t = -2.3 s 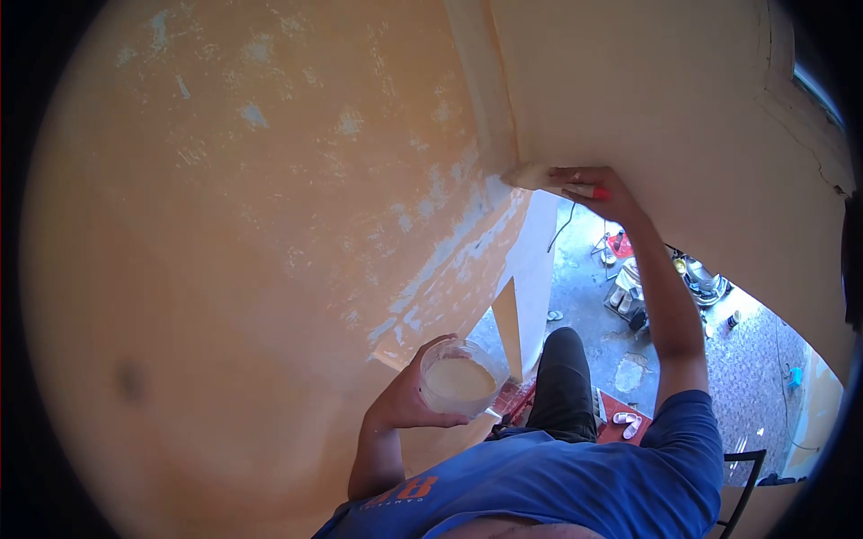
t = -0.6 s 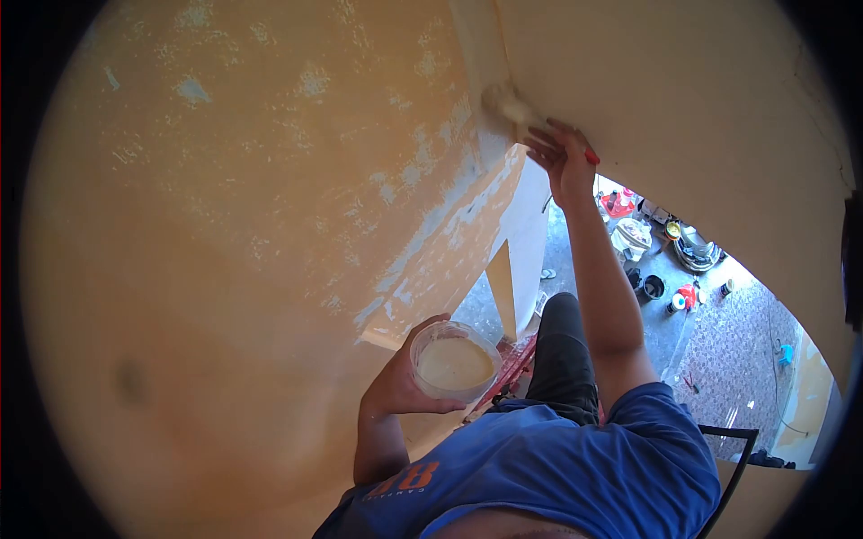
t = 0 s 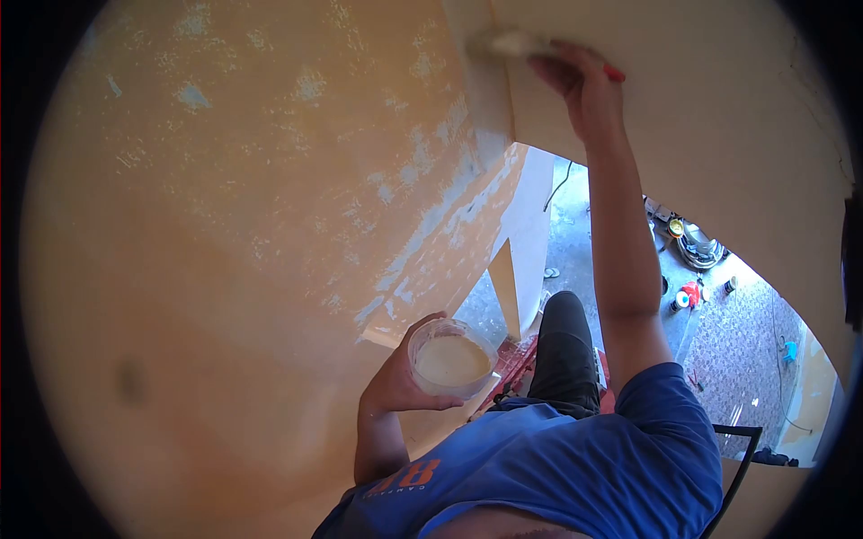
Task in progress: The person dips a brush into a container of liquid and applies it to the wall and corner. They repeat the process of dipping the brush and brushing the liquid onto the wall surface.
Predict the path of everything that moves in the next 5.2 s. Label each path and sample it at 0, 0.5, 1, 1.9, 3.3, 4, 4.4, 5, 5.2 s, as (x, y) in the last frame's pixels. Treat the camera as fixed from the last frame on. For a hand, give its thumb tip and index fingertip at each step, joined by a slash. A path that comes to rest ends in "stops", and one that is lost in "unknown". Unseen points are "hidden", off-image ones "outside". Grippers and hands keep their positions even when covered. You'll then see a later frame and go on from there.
paintbrush with red-tipped handle: (542, 51) (547, 127) outside hidden hidden hidden outside hidden hidden
clear plastic paint container: (450, 358) (450, 364) (448, 374) (438, 374) (446, 352) (428, 349) (429, 344) (437, 348) (441, 347)
left hand: (462, 408)/(441, 315) (459, 414)/(441, 322) (459, 422)/(437, 327) (451, 422)/(429, 327) (446, 377)/(442, 303) (444, 417)/(417, 305) (446, 389)/(426, 303) (450, 393)/(428, 303) (454, 392)/(429, 306)
right hand: (565, 53)/(557, 45) (570, 126)/(563, 117) outside unknown

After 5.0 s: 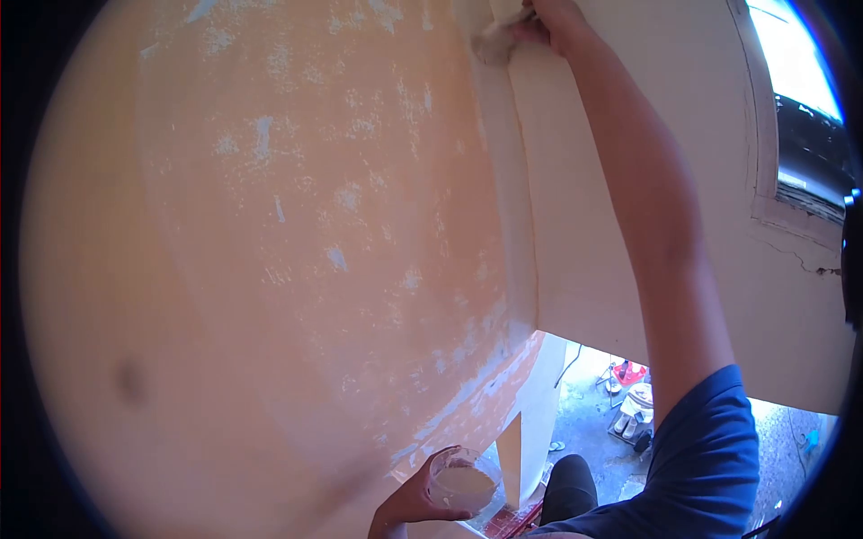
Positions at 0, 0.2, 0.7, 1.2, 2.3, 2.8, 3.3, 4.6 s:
paintbrush with red-tipped handle: (514, 27) (514, 1) outside (524, 19) (565, 351) (560, 303) (553, 344) (544, 307)
clear plastic paint container: (462, 482) (465, 483) (471, 482) (458, 480) (476, 509) (457, 514) (464, 514) (473, 515)
left hand: (470, 516)/(458, 450) (473, 515)/(457, 453) outside/(465, 449) (468, 525)/(453, 446) outside/(473, 477) outside/(450, 481) outside/(458, 481) outside/(472, 483)
right hand: outside/(528, 6) outside outside (543, 4)/(536, 11) (581, 344)/(575, 345) (579, 299)/(572, 293) (564, 337)/(564, 335) (560, 307)/(556, 302)

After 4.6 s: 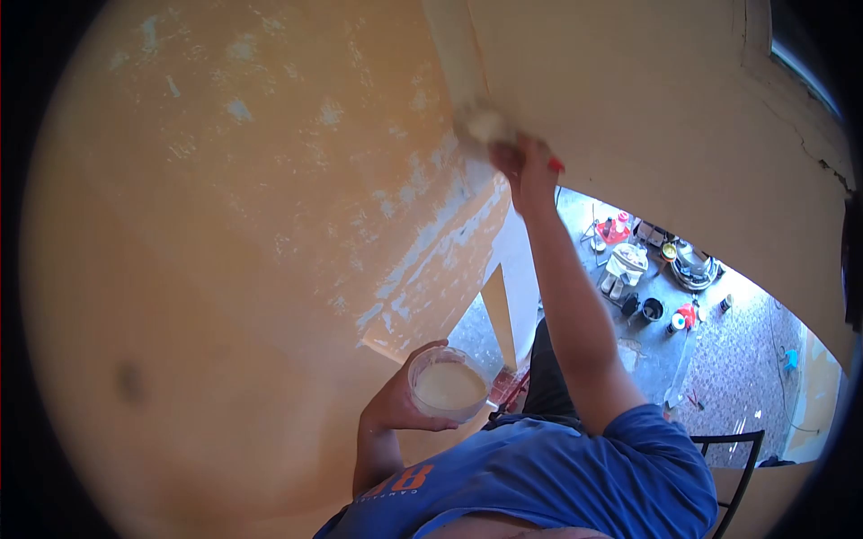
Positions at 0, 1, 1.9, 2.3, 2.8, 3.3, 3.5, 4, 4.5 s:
paintbrush with red-tipped handle: (504, 137) (533, 199) (515, 130) outside outside hidden outside outside (541, 217)
clear plastic paint container: (449, 384) (444, 387) (439, 385) (444, 378) (441, 373) (417, 369) (420, 372) (426, 375) (440, 378)
left hand: (454, 430)/(444, 345) (446, 432)/(438, 345) (446, 429)/(437, 345) (452, 423)/(442, 336) (452, 418)/(440, 331) (431, 436)/(404, 321) (433, 425)/(410, 330) (438, 413)/(415, 338) (447, 422)/(434, 338)
right hand: (522, 135)/(518, 132) (545, 188)/(542, 184) (530, 117)/(529, 110) outside outside unknown

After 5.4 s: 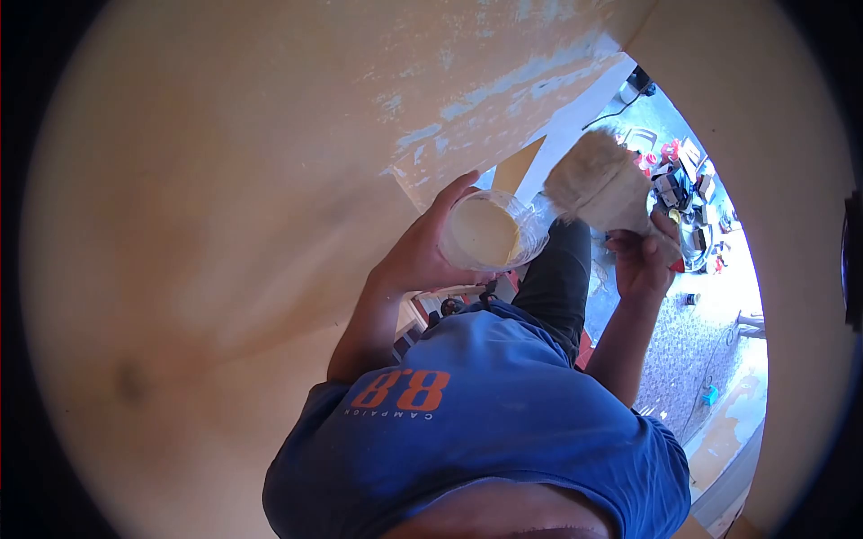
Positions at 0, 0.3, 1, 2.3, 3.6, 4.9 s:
paintbrush with red-tipped handle: (620, 202) (572, 247) (533, 259) (550, 237) (624, 192) (555, 204)
clear plastic paint container: (488, 232) (485, 234) (488, 250) (488, 242) (494, 224) hidden
left hand: (492, 281)/(473, 175) (481, 279)/(476, 175) (483, 293)/(489, 194) (479, 287)/(482, 187) (496, 274)/(477, 174) unknown
right hand: (657, 243)/(653, 211) (603, 276)/(605, 243) (547, 277)/(530, 254) (565, 254)/(552, 234) (680, 258)/(678, 213) (592, 242)/(593, 215)

